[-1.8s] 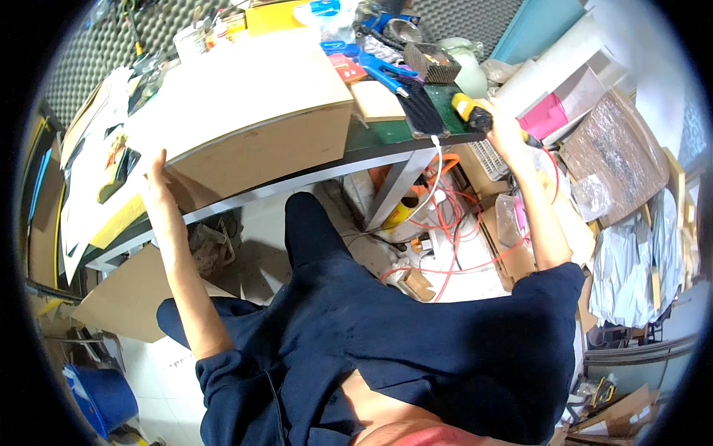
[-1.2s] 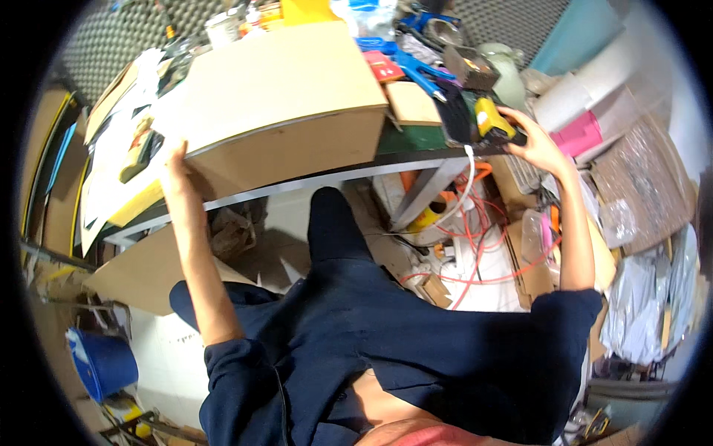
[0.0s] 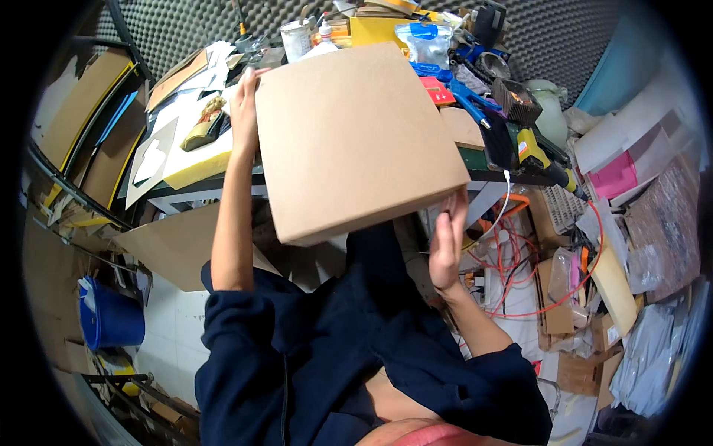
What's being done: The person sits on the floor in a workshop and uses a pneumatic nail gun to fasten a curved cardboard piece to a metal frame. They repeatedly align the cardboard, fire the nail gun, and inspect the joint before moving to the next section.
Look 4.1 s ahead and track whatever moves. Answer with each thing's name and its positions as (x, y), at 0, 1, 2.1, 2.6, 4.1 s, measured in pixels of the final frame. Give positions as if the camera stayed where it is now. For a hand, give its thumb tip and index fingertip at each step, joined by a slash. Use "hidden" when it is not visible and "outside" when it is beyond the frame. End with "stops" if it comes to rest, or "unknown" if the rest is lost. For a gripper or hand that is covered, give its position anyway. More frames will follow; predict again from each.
tan fiberboard box: (354, 139) (343, 112) (350, 130) stops
yellow and black pneumatic nail gun: (537, 158) (555, 160) (502, 241) (545, 230) (593, 263)
left hand: (251, 71)/(274, 72) (323, 151)/(338, 119) (425, 310)/(453, 243) (497, 322)/(536, 239) (439, 275)/(436, 273)
right hand: (444, 216)/(459, 177) (559, 174)/(560, 153) (535, 238)/(517, 238) (555, 229)/(539, 221) (605, 236)/(600, 211)

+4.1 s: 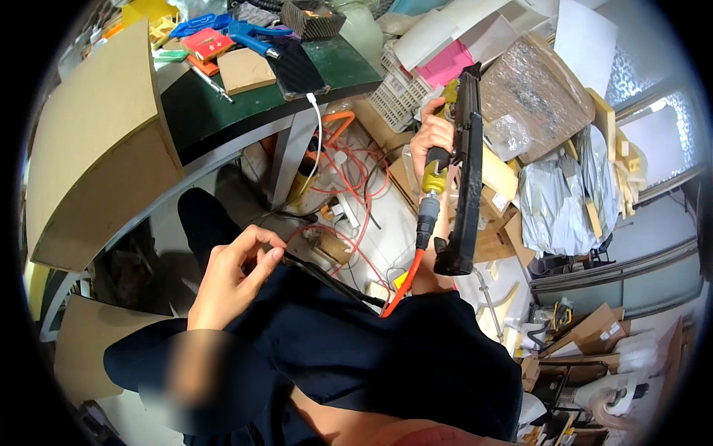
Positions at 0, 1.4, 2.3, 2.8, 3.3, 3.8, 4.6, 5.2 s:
yellow and black pneumatic nail gun: (457, 156) (396, 105) (417, 162) (412, 166) (379, 134) (360, 170) (430, 213) (433, 238)
left hand: (280, 250)/(277, 248) (255, 249)/(254, 247) (397, 366)/(400, 272) (387, 345)/(388, 259) (274, 203)/(296, 141) (220, 209)/(244, 156) (229, 236)/(239, 232) (226, 240)/(235, 236)
right hand: (461, 124)/(446, 99) (387, 92)/(392, 97) (431, 101)/(425, 105) (434, 114)/(413, 96) (432, 120)/(398, 105) (400, 173)/(377, 157) (435, 197)/(426, 210) (442, 223)/(432, 233)

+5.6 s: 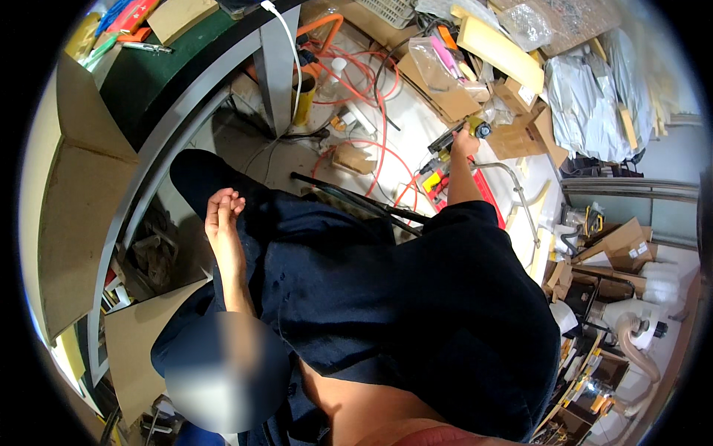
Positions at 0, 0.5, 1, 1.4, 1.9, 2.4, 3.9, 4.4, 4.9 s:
yellow and black pneumatic nail gun: (459, 139) (459, 138) (452, 62) (365, 33) (376, 45) (434, 23) (379, 68) (376, 63) (383, 81)
left hand: (224, 197)/(232, 189) (229, 195)/(237, 189) (311, 137)/(294, 79) (274, 171)/(258, 46) (269, 313)/(224, 321) (365, 325)/outside unknown
right hand: (466, 121)/(458, 133) (467, 120)/(459, 133) (484, 59)/(470, 47) (429, 27)/(379, 5) (436, 4)/outside outside (437, 35)/(405, 18) (427, 34)/(397, 18) (419, 65)/(409, 45)

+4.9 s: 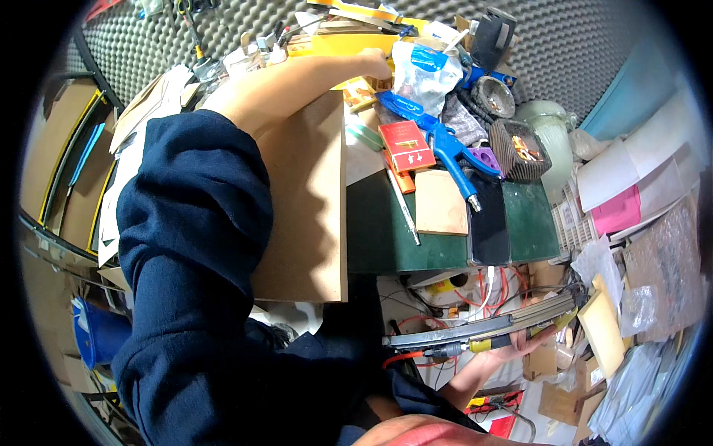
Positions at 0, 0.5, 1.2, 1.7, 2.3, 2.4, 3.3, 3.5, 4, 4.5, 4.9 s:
tan fiberboard box: (301, 201) (301, 201) (301, 201) (301, 201) (301, 201) (301, 201) (301, 201) (301, 201) (309, 152) (333, 153) (353, 147)
yellow and black pneumatic nail gun: (507, 329) (479, 344) (367, 359) (361, 360) (362, 353) (363, 352) (350, 400) (442, 367) (587, 296) (572, 298) (534, 271)
small copper-colored nail strip: hidden (383, 26) (309, 370) (317, 367) hidden hidden hidden hidden hidden hidden hidden
left hand: (387, 78)/(377, 69) (381, 52)/(373, 61) (307, 394)/(302, 370) (308, 384)/(305, 362) (304, 375)/(316, 350) (303, 373)/(317, 346) outside/(287, 434) (283, 408)/(285, 397) (315, 280)/(272, 257) (175, 274)/(173, 247) (206, 267)/(180, 239)
right hand: (537, 335)/(543, 313) (544, 338)/(521, 300) (440, 367)/(388, 350) (430, 362)/(373, 345) (429, 356)/(377, 336) (429, 353)/(377, 335) (453, 348)/(397, 378) (519, 375)/(464, 361) (578, 308)/(586, 294) (576, 307)/(573, 308) (549, 297)/(561, 269)

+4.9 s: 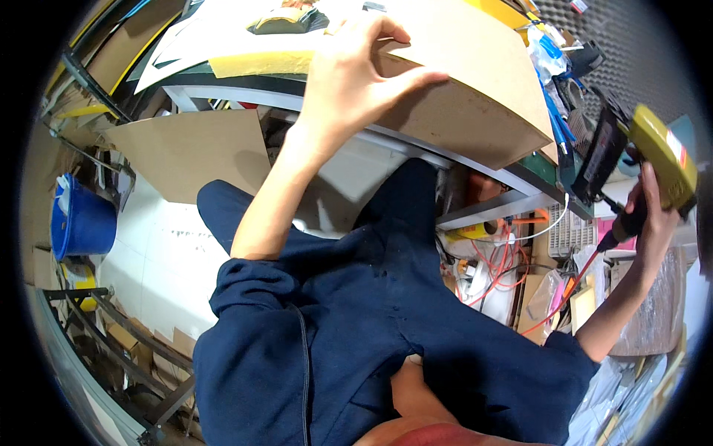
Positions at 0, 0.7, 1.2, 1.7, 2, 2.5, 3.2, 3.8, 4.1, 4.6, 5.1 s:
tan fiberboard box: (462, 78) (444, 87) stops
yellow and black pneumatic nail gun: (633, 162) (498, 52) (492, 49) (495, 55) (498, 58) (497, 58) (507, 64) hidden hidden hidden hidden
left hand: (427, 76)/(405, 41) (371, 63)/(388, 41) (378, 69)/(376, 40) (378, 65)/(384, 38) (373, 62)/(381, 42) (371, 61)/(379, 42) (374, 62)/(388, 38) (365, 61)/(378, 40) (366, 61)/(380, 40) (361, 62)/(375, 40) (357, 58)/(369, 36)
right hand: (644, 166)/(639, 169) (469, 2)/(483, 6) outside/(488, 11) outside/(488, 10) (481, 14)/(501, 19) (481, 18)/(501, 23) (496, 24)/(512, 31) unknown

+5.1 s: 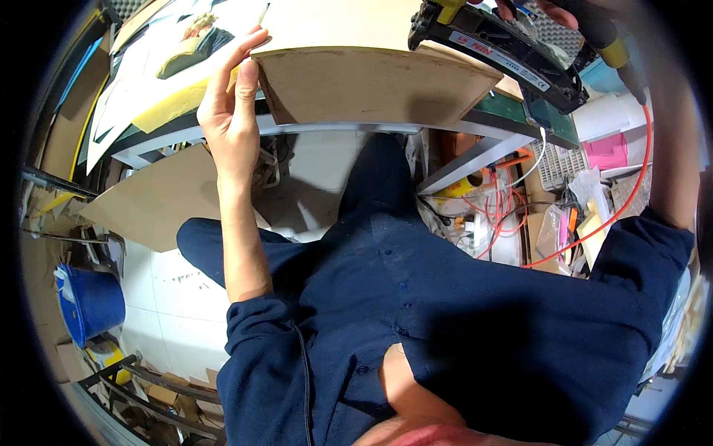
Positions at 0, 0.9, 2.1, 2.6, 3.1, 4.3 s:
yellow and black pneumatic nail gun: hidden hidden (568, 82) (568, 80) (617, 105) (559, 116)
left hand: (251, 65)/(259, 37) (251, 65)/(259, 36) (236, 66)/(246, 37) (237, 66)/(247, 36) (268, 83)/(228, 50) (300, 117)/(321, 87)

